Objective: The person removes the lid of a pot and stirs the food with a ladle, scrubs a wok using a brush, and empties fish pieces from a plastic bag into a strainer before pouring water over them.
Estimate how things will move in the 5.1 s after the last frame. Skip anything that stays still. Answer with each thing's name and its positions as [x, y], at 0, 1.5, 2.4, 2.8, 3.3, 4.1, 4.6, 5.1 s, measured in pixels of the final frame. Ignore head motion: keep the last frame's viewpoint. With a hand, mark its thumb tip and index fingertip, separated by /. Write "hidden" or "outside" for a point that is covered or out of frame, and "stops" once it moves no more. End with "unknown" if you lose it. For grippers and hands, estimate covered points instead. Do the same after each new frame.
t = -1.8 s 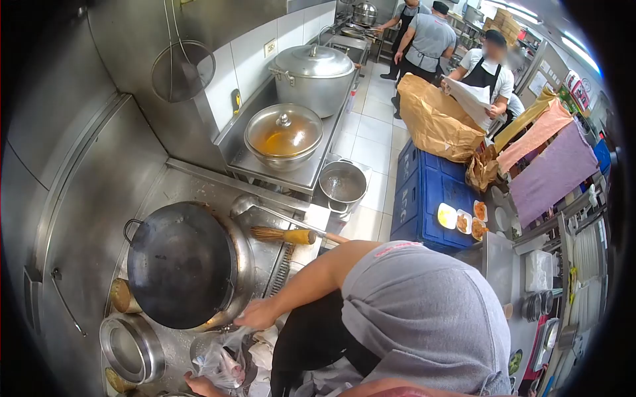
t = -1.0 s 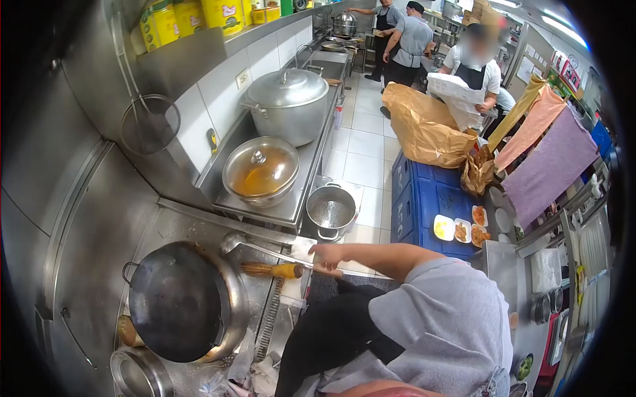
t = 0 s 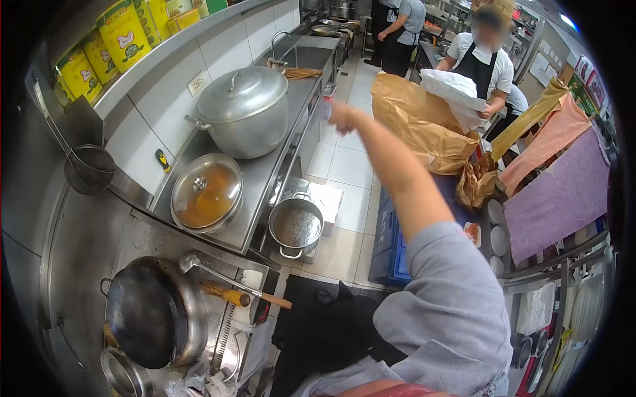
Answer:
clear plastic bag: [189, 382] hidden [191, 389] [203, 381] [202, 386] [202, 387] [201, 385] [192, 383]
raw fish pieces: [200, 395] [200, 395] [200, 395] [203, 389] [195, 395] hidden hidden [185, 388]
left hand: [201, 375]/[192, 382] [199, 367]/[190, 368] outside outside outside outside [179, 394]/[179, 394] outside
right hand: [332, 119]/[332, 105] [283, 150]/[276, 126] [216, 323]/[212, 327] [173, 389]/[165, 383] [166, 392]/[164, 389] [186, 383]/[184, 384] [233, 325]/[225, 322] [238, 332]/[234, 333]

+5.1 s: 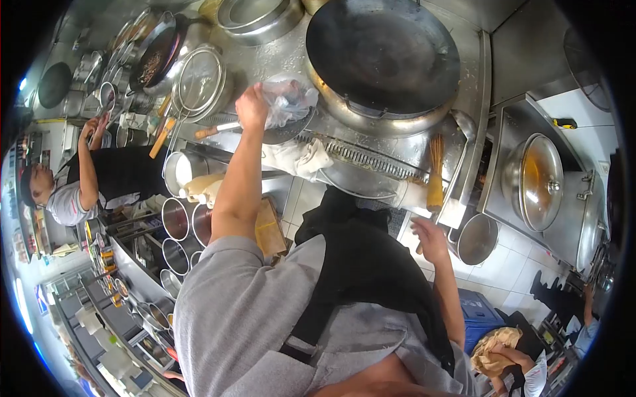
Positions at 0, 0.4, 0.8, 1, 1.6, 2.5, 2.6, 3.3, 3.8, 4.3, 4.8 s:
clear plastic bag: [286, 101] [252, 96] [225, 94] [216, 93] [220, 75] [262, 61] [256, 60] [491, 149] [470, 156] hidden hidden
long steel ladle with wooden handle: [455, 171] [455, 171] [455, 171] [455, 171] [455, 171] [455, 171] [455, 171] [451, 183] [480, 193] [466, 122] [287, 10]
raw fish pieces: [289, 107] [275, 116] [278, 121] [277, 122] [288, 113] stops
left hand: [259, 81]/[257, 90] [239, 86]/[248, 94] [246, 117]/[238, 105] [244, 117]/[241, 111] [221, 86]/[225, 82] [279, 79]/[275, 73] [270, 75]/[268, 68] [452, 140]/[451, 126] [445, 168]/[447, 137] [325, 143]/[315, 117] [228, 126]/[228, 119]
right hand: [419, 227]/[415, 218] [295, 112]/[288, 89] [267, 84]/[266, 83] [255, 83]/[254, 81] [271, 68]/[274, 69] [289, 83]/[288, 77] [324, 112]/[321, 100] [427, 241]/[441, 233] [467, 266]/[475, 252] [446, 204]/[453, 189] [276, 37]/[282, 21]

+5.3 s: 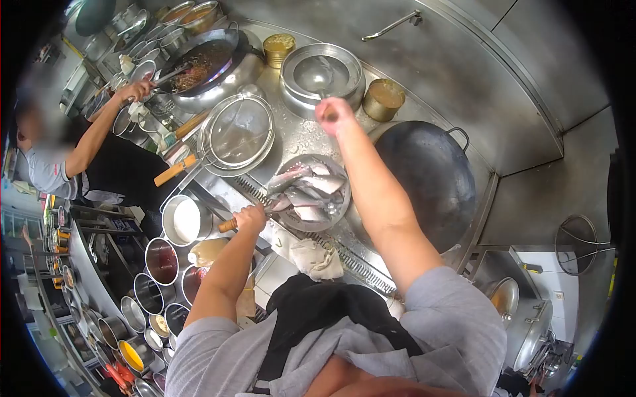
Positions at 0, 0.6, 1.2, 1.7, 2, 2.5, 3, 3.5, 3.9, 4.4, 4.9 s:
long steel ladle with wooden handle: [323, 91] [348, 157] [375, 181] [338, 99] [323, 94] [374, 168] [386, 219] [377, 213] [380, 208] [373, 217] [358, 121]
raw fish pieces: [309, 192] [322, 187] [326, 190] [317, 183] [316, 182] [324, 183] [318, 187] [312, 190] [318, 185] [320, 192] [322, 187]
left hand: [261, 214]/[258, 210] [298, 182]/[295, 169] [316, 175]/[314, 153] [324, 215]/[327, 185] [322, 212]/[325, 185] [329, 178]/[320, 161] [318, 193]/[300, 165] [292, 174]/[277, 170] [315, 192]/[287, 174] [314, 190]/[303, 183] [322, 196]/[311, 179]
right hand: [319, 106]/[317, 106] [381, 197]/[367, 176] [395, 256]/[400, 218] [328, 134]/[341, 112] [331, 102]/[330, 105] [403, 204]/[391, 178] [420, 278]/[408, 241] [422, 284]/[411, 247] [422, 284]/[413, 245] [409, 297]/[407, 256] [361, 177]/[373, 146]

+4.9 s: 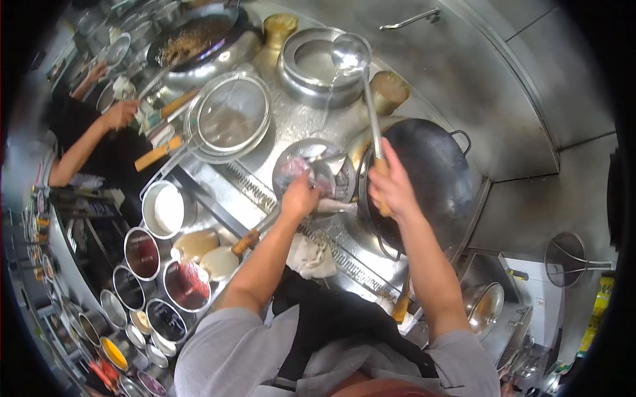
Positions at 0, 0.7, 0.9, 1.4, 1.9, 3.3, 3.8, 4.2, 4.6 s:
long steel ladle with wooden handle: [371, 114] [343, 92] [368, 139] [396, 237] [403, 239] [438, 324] [416, 310] [409, 315] [409, 315]
perforated steel strainer with wooden handle: [313, 179] [313, 179] [313, 179] [312, 188] [311, 197] [338, 193] [344, 203] [325, 228] [329, 226]
raw fish pieces: [316, 179] [317, 179] [320, 177] hidden hidden [339, 197] [348, 206] [327, 232] [331, 228]
left hand: [320, 190]/[308, 171] [298, 203]/[292, 173] [303, 190]/[294, 170] [320, 174]/[310, 169] [300, 172]/[294, 166] [284, 280]/[287, 265] [274, 261]/[269, 275] [284, 274]/[273, 284] [295, 270]/[288, 276]
right hand: [371, 176]/[384, 144] [355, 109]/[358, 112] [384, 159]/[388, 162] [391, 294]/[391, 258] [398, 309]/[406, 290] [398, 362]/[423, 353] [383, 346]/[399, 335] [364, 380]/[380, 376] [340, 391]/[352, 385]

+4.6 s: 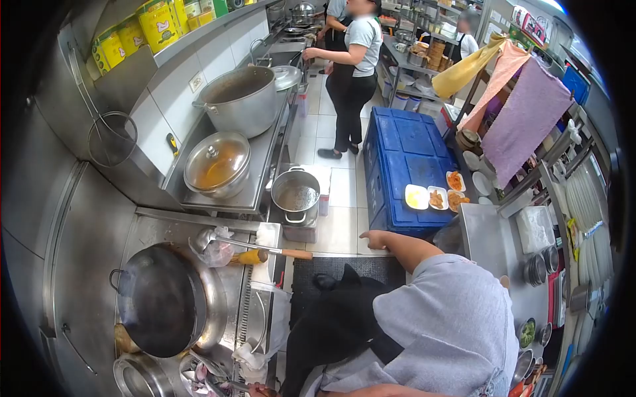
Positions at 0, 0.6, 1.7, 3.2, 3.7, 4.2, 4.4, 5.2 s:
left hand: [250, 382]/[257, 385] [241, 349]/[247, 352] [244, 350]/[249, 351] [297, 297]/[293, 302] [287, 294]/[283, 300] [283, 302]/[278, 308] [278, 313]/[272, 320] [211, 328]/[199, 320]
right hand: [373, 246]/[362, 234] [364, 222]/[354, 211] [402, 176]/[398, 160] [357, 60]/[359, 52] [356, 81]/[353, 71] [342, 102]/[337, 97] [321, 165]/[314, 157] [294, 254]/[288, 248]

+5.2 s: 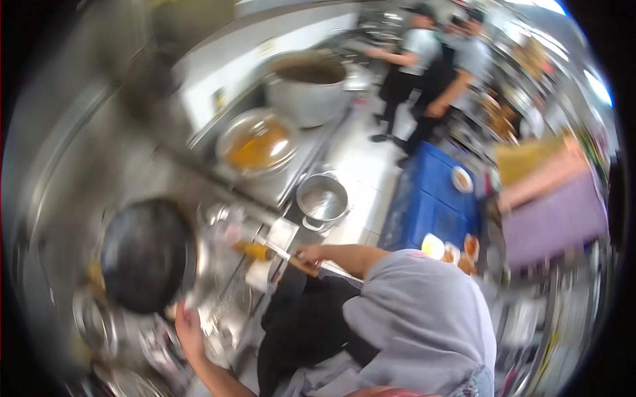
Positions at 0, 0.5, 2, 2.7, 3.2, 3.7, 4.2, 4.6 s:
long steel ladle with wooden handle: [263, 243] [241, 219] [175, 209] [92, 314] [95, 332] [77, 283] [153, 241] [122, 233]
left hand: [193, 313]/[182, 299] [167, 310]/[159, 296] [181, 298]/[176, 286] [192, 376]/[178, 370] outside outside [273, 393]/[249, 390] outside
right hand: [301, 264]/[297, 254] [291, 259]/[289, 249] [219, 266]/[214, 254] [112, 334]/[97, 317] [90, 336]/[91, 334] [72, 287]/[75, 291] [152, 239]/[152, 235] [169, 249]/[140, 236]

